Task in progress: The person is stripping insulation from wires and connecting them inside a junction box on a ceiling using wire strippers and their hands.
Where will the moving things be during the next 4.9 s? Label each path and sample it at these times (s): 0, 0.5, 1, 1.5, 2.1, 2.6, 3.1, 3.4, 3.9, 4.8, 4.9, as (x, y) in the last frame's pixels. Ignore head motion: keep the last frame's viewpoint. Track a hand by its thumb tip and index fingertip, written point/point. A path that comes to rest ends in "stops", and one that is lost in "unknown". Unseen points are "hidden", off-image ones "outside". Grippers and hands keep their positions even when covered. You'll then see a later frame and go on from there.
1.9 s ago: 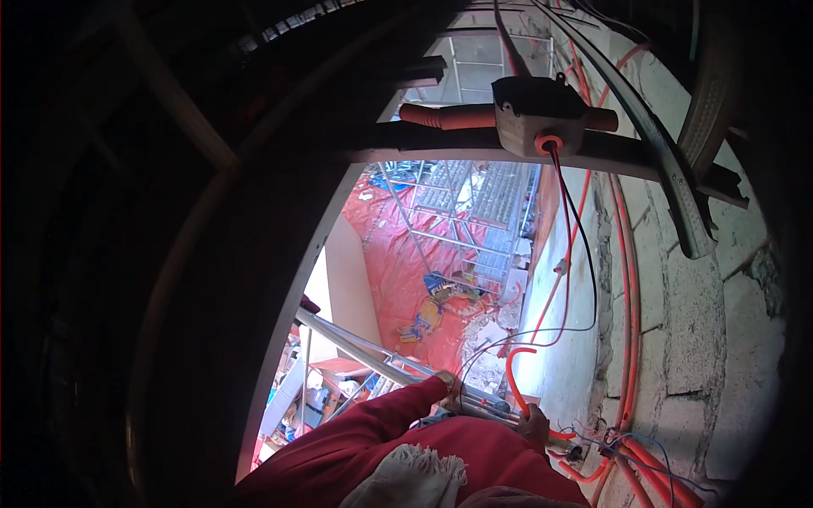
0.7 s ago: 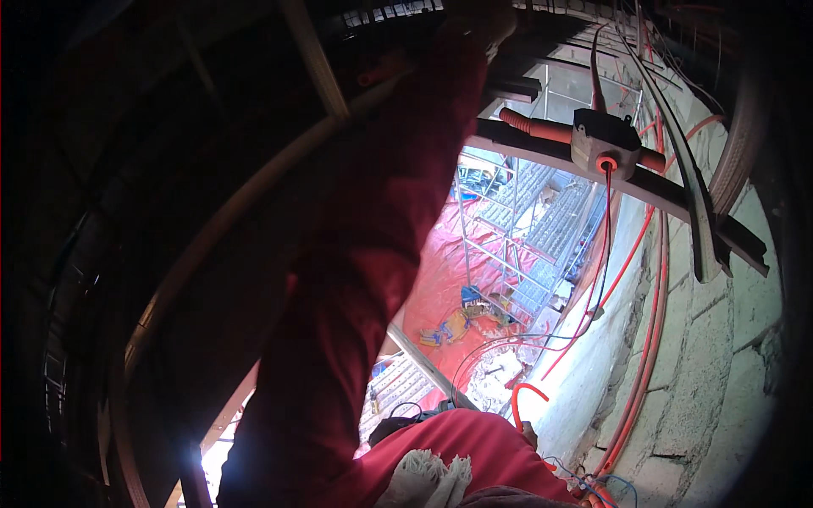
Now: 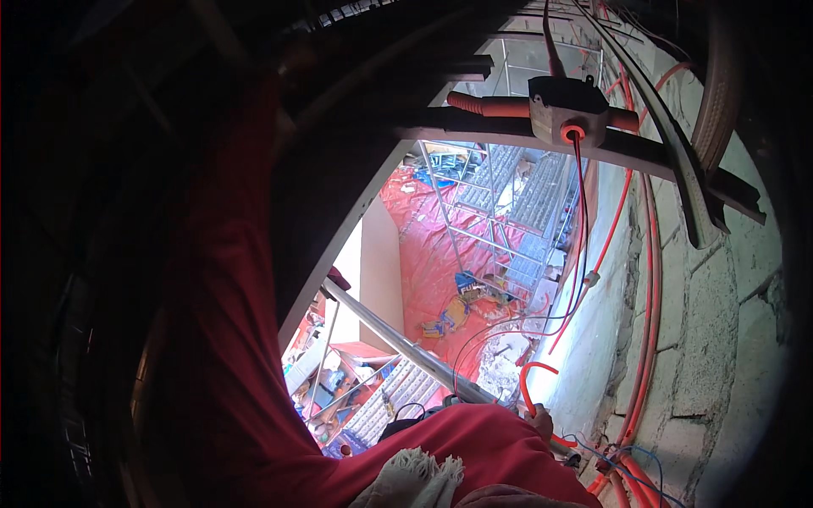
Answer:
curved orange flexible conduit: (528, 404) (529, 404) (531, 403) (533, 405) (613, 360) (502, 295) (237, 154) (178, 186) hidden hidden hidden
left hand: (323, 59)/(326, 55) (297, 23)/(303, 26) (298, 11)/(305, 16) (393, 12)/(400, 12) (369, 46)/(367, 34) (515, 361)/(546, 281) (442, 262)/(442, 228) (387, 248)/(378, 203) (415, 251)/(406, 214) (529, 256)/(538, 224) (530, 257)/(539, 225)
right hand: (526, 412)/(534, 411) (528, 413)/(532, 412) (531, 412)/(535, 412) (532, 413)/(536, 412) (601, 388)/(598, 379) (479, 405)/(485, 379) (452, 373)/(449, 339) (479, 370)/(477, 349) (521, 413)/(523, 406) (701, 403)/(716, 392) (718, 407)/(735, 397)

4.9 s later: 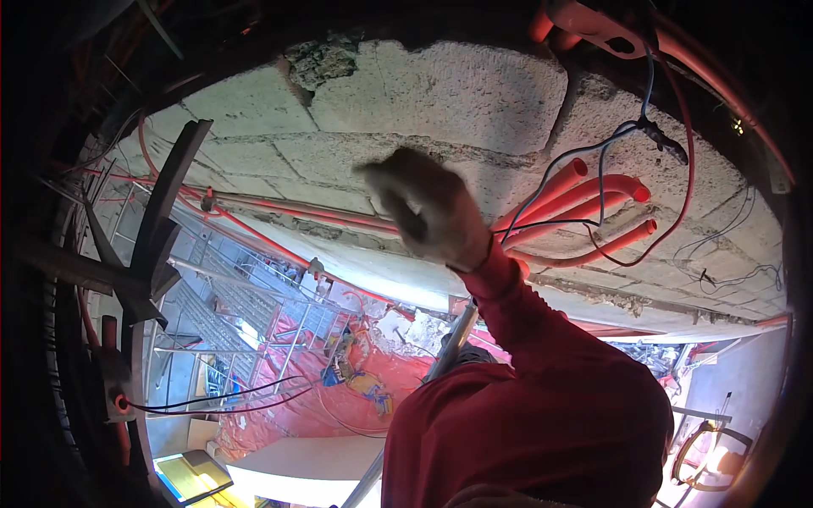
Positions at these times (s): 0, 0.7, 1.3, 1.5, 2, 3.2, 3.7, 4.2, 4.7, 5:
blue hacksaw blade: hidden hidden hidden hidden (329, 391) (180, 450) (151, 475) (163, 480) (155, 479) (143, 459)
grey junction box with orange fittings: (117, 387) (117, 387) (117, 387) (117, 387) (112, 385) (139, 456) stops
red and black wire pair: (222, 404) (222, 404) (222, 404) (222, 404) (222, 404) (222, 404) (222, 404) (226, 494) (223, 488) (230, 496)
left hand: (243, 415)/(216, 401) (232, 483)/(199, 462) outside/(140, 507) (138, 479)/(103, 450) (130, 413)/(117, 405) (166, 488)/(143, 478) (171, 493)/(150, 490) (170, 493)/(149, 492) (175, 486)/(150, 497) (177, 492)/(165, 492)
right hand: (384, 195)/(368, 175) (486, 4)/outside (304, 35)/(264, 31) (246, 258)/(210, 256) (315, 386)/(305, 393) (226, 436)/(205, 435) (193, 469)/(174, 461) (201, 471)/(183, 466) (195, 472)/(181, 466) (196, 464)/(174, 453)

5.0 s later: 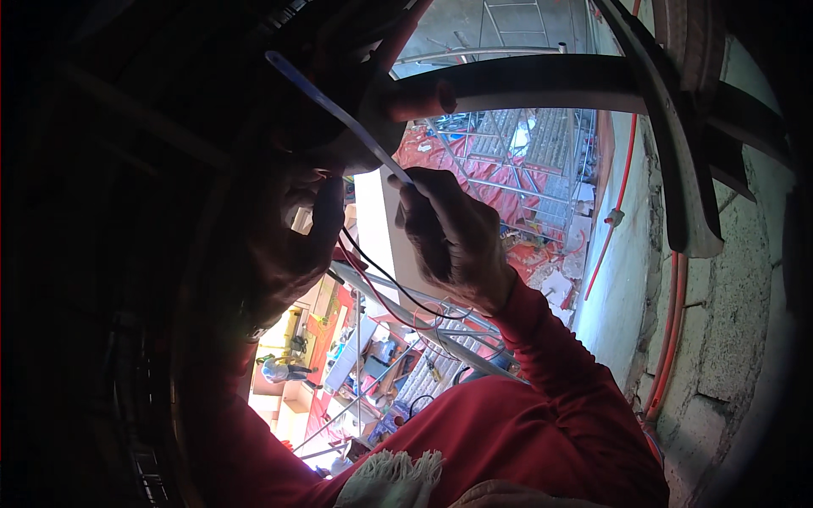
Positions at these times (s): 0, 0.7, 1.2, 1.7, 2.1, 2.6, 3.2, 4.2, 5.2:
blue hacksaw blade: (356, 130) (364, 113) (306, 101) (342, 147) (335, 168) (352, 146) (325, 111) (341, 171) (341, 171)
grey junction box with orange fittings: (356, 124) (353, 121) (348, 116) (356, 123) (358, 123) (349, 127) (332, 127) (346, 124) (330, 134)
red and black wire pair: (371, 269) (368, 261) (370, 261) (362, 270) (360, 275) (369, 296) (376, 277) (380, 269) (354, 282)
left hand: (335, 194)/(321, 173) (346, 182)/(337, 161) (344, 189)/(328, 168) (332, 192)/(334, 179) (334, 188)/(340, 180) (324, 196)/(324, 179) (326, 175)/(299, 157) (327, 183)/(310, 163) (324, 199)/(329, 188)
right hand: (398, 213)/(400, 181) (398, 191)/(390, 146) (395, 174)/(358, 113) (397, 211)/(396, 173) (382, 218)/(379, 189) (397, 214)/(395, 182) (398, 178)/(378, 123) (398, 229)/(390, 183) (403, 237)/(396, 189)

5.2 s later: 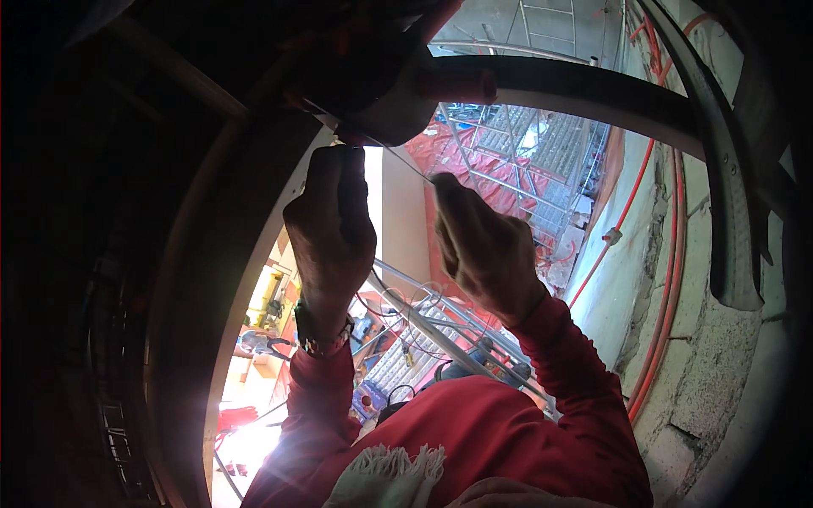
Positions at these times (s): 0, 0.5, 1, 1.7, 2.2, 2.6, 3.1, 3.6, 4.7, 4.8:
blue hacksaw blade: (375, 141) (345, 109) (370, 146) (406, 113) (345, 109) (363, 126) (339, 112) (346, 99) (345, 119) (349, 127)
red and black wire pair: (371, 264) (383, 246) (368, 233) (361, 238) (356, 237) (352, 236) (361, 238) (381, 233) (382, 242) (380, 241)
left hand: (350, 167)/(359, 156) (358, 172)/(373, 169) (378, 187)/(398, 176) (359, 168)/(363, 155) (356, 177)/(363, 160) (354, 172)/(365, 162) (348, 174)/(347, 151) (335, 136)/(348, 146) (368, 148)/(363, 131) (368, 151)/(365, 134)
right hand: (428, 223)/(434, 172) (406, 185)/(406, 163) (425, 222)/(410, 207) (462, 229)/(453, 202) (426, 198)/(423, 173) (447, 217)/(446, 198) (428, 190)/(430, 181) (424, 185)/(427, 178) (425, 200)/(427, 191) (432, 209)/(434, 202)

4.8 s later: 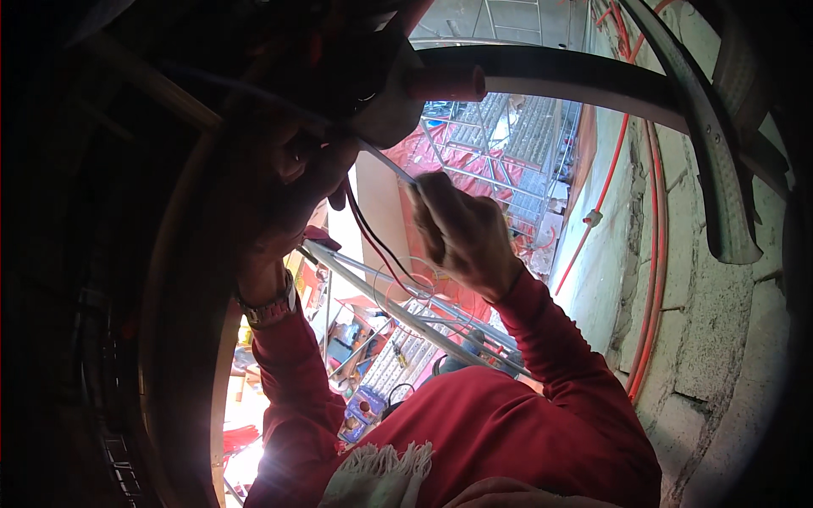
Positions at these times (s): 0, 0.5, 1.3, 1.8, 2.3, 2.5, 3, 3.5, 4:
blue hacksaw blade: (330, 124) (356, 137) (300, 104) (348, 135) (325, 118) (365, 145) (302, 115) (359, 157) (331, 144)
grey junction box with orange fittings: (372, 97) (374, 96) (365, 89) (368, 103) (364, 91) (364, 103) (355, 95) (366, 121) (368, 116)
left hand: (354, 146)/(349, 128) (352, 150)/(344, 133) (355, 147)/(347, 136) (354, 152)/(346, 141) (349, 148)/(343, 137) (349, 156)/(344, 147) (351, 154)/(344, 142) (353, 170)/(349, 154) (354, 176)/(327, 135)
right hand: (421, 202)/(423, 194) (423, 210)/(430, 197) (399, 185)/(393, 168) (421, 206)/(417, 188) (412, 191)/(409, 178) (431, 214)/(430, 205) (396, 187)/(394, 172) (431, 222)/(432, 214) (403, 201)/(410, 198)

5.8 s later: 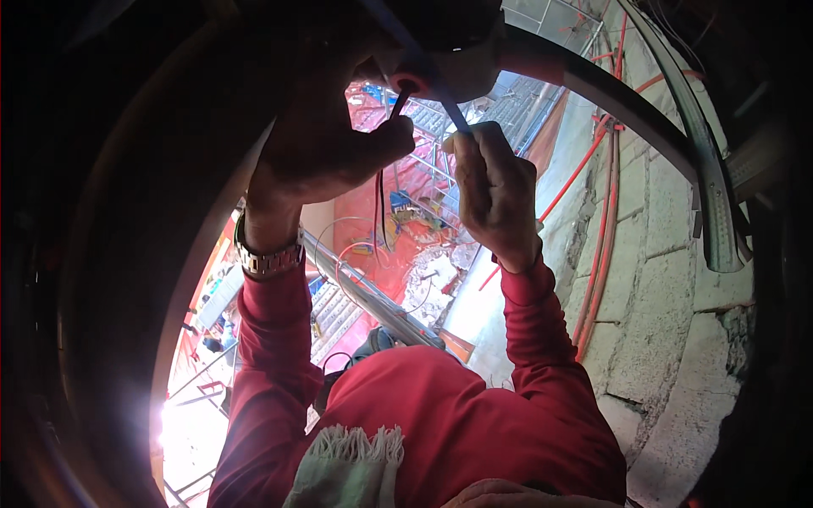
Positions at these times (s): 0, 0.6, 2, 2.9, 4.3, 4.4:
blue hacksaw blade: (419, 61) (386, 39) (367, 65) (351, 44) stops
red and black wire pair: (380, 190) (374, 186) (367, 187) stops
left hand: (405, 124)/(399, 57) (404, 120)/(403, 74) (379, 119)/(385, 66) (378, 113)/(381, 63) (377, 115)/(376, 74) (376, 116)/(376, 77)
right hand: (452, 150)/(459, 150) (432, 149)/(440, 138) (412, 165)/(427, 157) (406, 152)/(413, 131) (413, 158)/(417, 141) (414, 159)/(419, 142)

